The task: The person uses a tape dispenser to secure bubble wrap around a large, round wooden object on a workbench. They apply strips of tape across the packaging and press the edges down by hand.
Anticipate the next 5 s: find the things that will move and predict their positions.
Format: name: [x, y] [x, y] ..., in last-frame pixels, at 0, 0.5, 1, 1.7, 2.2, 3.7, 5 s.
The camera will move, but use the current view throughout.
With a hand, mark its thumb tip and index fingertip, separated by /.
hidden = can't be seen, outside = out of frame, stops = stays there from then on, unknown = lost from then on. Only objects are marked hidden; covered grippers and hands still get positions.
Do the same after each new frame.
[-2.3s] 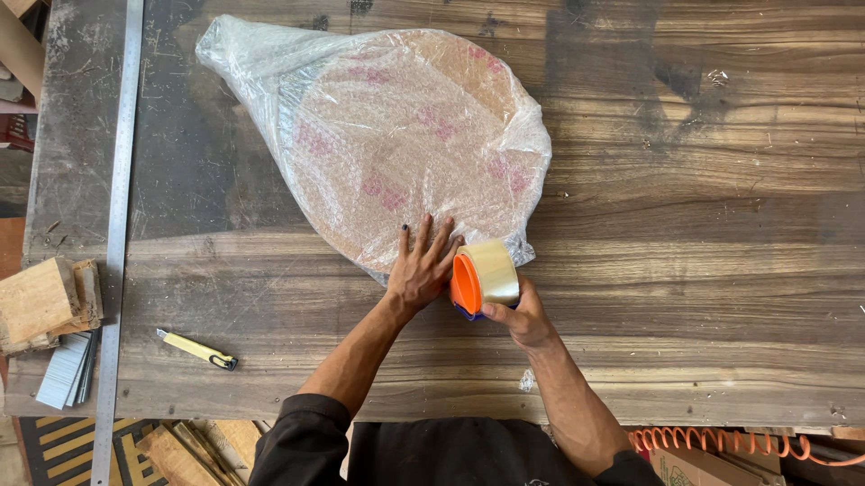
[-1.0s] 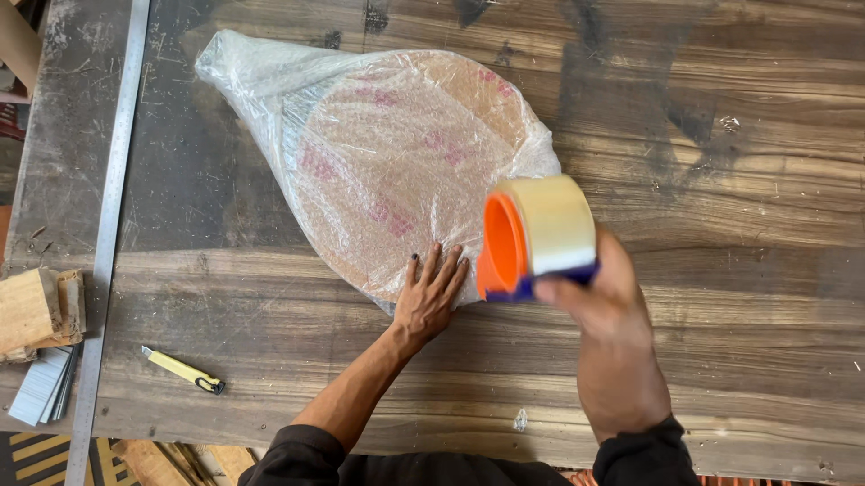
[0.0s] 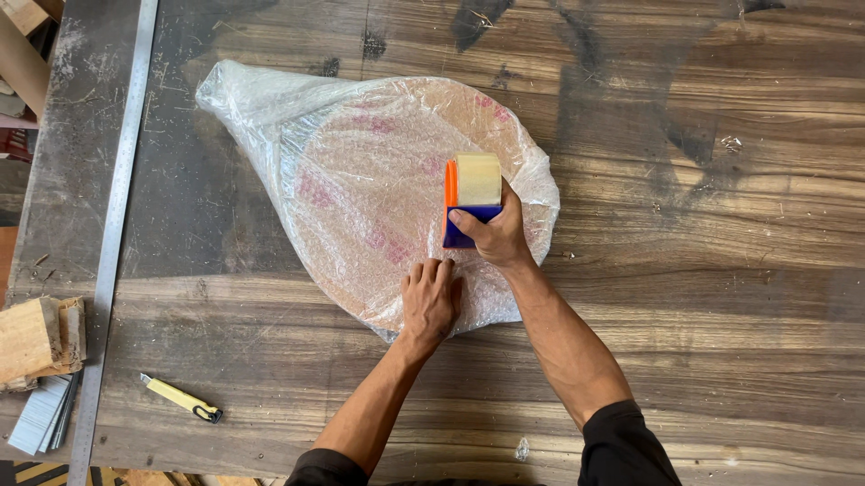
orange and blue tape dispenser: [472, 200] [464, 200] [459, 229] [443, 292] [453, 282] [449, 227] [514, 284]
bubble-wrapped round wooden object: [408, 198] [409, 202] [405, 225] [393, 259] [396, 265] [397, 262] [391, 268]
left hand: [462, 283]/[451, 266] [481, 291]/[464, 263] [485, 337]/[452, 287] [455, 383]/[425, 335] [442, 324]/[400, 289] [433, 286]/[430, 286] [468, 378]/[430, 319]
right hand: [452, 214]/[467, 187] [441, 207]/[458, 184] [433, 232]/[461, 212] [415, 291]/[444, 278] [425, 266]/[452, 256] [401, 246]/[442, 225] [437, 327]/[445, 299]

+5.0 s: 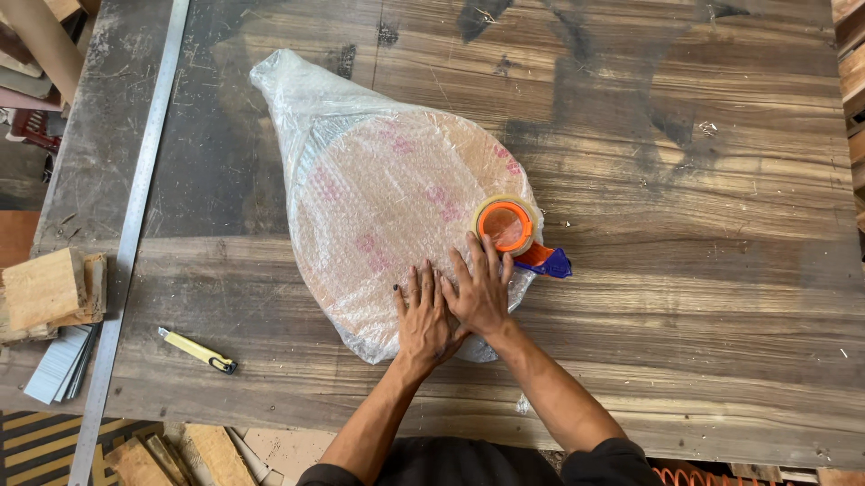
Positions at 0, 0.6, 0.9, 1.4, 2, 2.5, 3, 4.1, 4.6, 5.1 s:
orange and blue tape dispenser: [515, 235] [543, 188] [541, 170] [540, 237] [520, 284] [492, 273] [510, 229] [537, 213] [523, 186] [512, 187]
bubble-wrapped round wooden object: [403, 223] [422, 210] [426, 196] [427, 179] [426, 182] [426, 182] [426, 182] [426, 182] [429, 178] [433, 178]
left hand: [471, 328]/[437, 274] [490, 340]/[463, 278] [485, 321]/[474, 267] [511, 294]/[486, 241] [481, 345]/[483, 308] [465, 336]/[460, 322] [464, 341]/[461, 337] [476, 306]/[481, 310] [479, 298]/[472, 305] [501, 266]/[473, 231]
right hand: [444, 276]/[452, 249] [485, 229]/[505, 194] [509, 200]/[511, 172] [508, 257]/[540, 215] [536, 258]/[561, 238] [494, 232]/[526, 208] [501, 216]/[538, 181] [529, 207]/[571, 171] [513, 170]/[553, 141] [499, 165]/[532, 144]

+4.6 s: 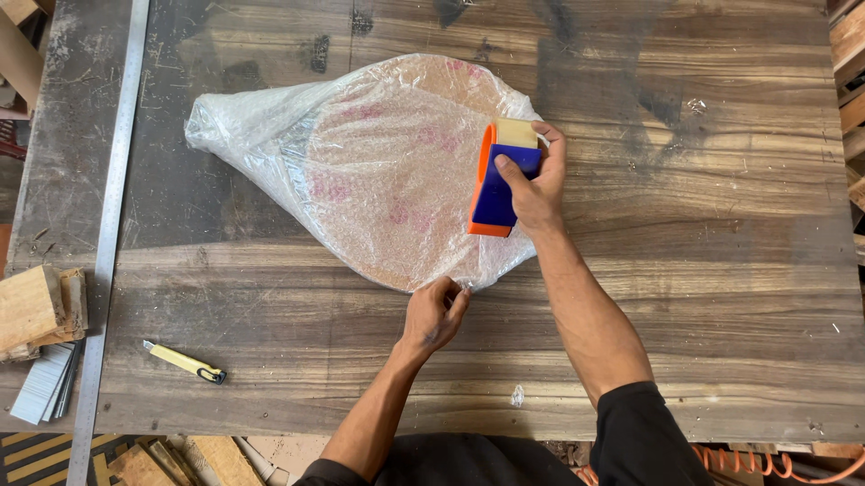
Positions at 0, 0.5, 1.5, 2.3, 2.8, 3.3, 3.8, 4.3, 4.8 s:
orange and blue tape dispenser: [503, 177] [493, 178] [464, 256] [505, 195] [496, 194] [475, 190] [482, 189] [528, 211] [525, 226]
bubble-wrapped round wooden object: [407, 173] [412, 172] [394, 222] stops
left hand: [467, 292]/[460, 299] [487, 259]/[457, 224] [445, 322]/[416, 296] [477, 330]/[432, 269] [455, 249]/[451, 244] [453, 250]/[448, 255] [451, 254]/[449, 252] [455, 261]/[450, 260] [457, 264]/[452, 261]
right hand: [492, 160]/[531, 128] [480, 155]/[512, 131] [439, 254]/[490, 232] [486, 173]/[523, 168] [468, 185]/[515, 176] [438, 201]/[489, 186] [432, 205]/[486, 193] [494, 222]/[532, 191] [468, 262]/[455, 229]

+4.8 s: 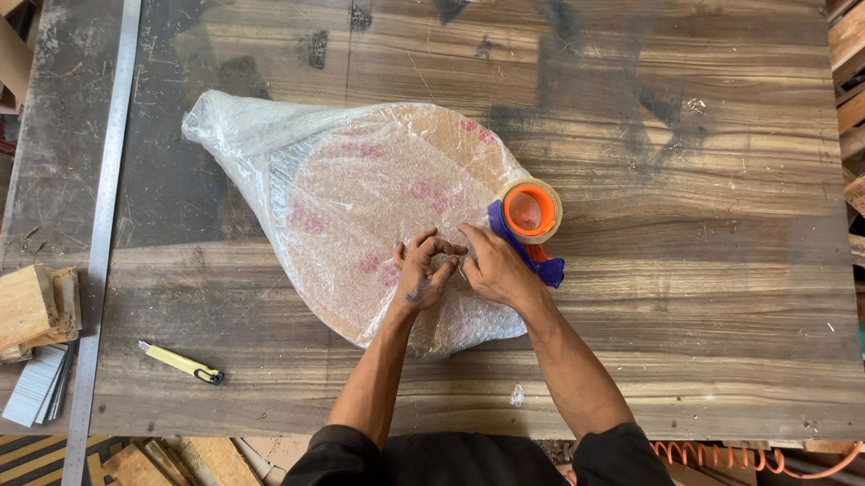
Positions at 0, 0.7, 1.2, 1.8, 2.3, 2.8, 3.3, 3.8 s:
orange and blue tape dispenser: [527, 225] [527, 225] [527, 225] [527, 225] [526, 246] [545, 291] [552, 309] [545, 315]
bubble-wrapped round wooden object: [393, 220] [393, 220] [393, 220] [392, 219] [398, 195] [400, 185] stops
left hand: [458, 260]/[453, 257] [460, 252]/[439, 213] [465, 288]/[446, 256] [456, 362]/[427, 289] [486, 322]/[463, 256] [441, 321]/[444, 269] [480, 296]/[467, 262] [488, 328]/[474, 322]
right hand: [469, 258]/[456, 224] [471, 251]/[474, 230] [468, 251]/[465, 244] [477, 256]/[506, 217] [499, 269]/[518, 246] [518, 313]/[543, 302] [525, 322]/[543, 305] [525, 236]/[552, 224]

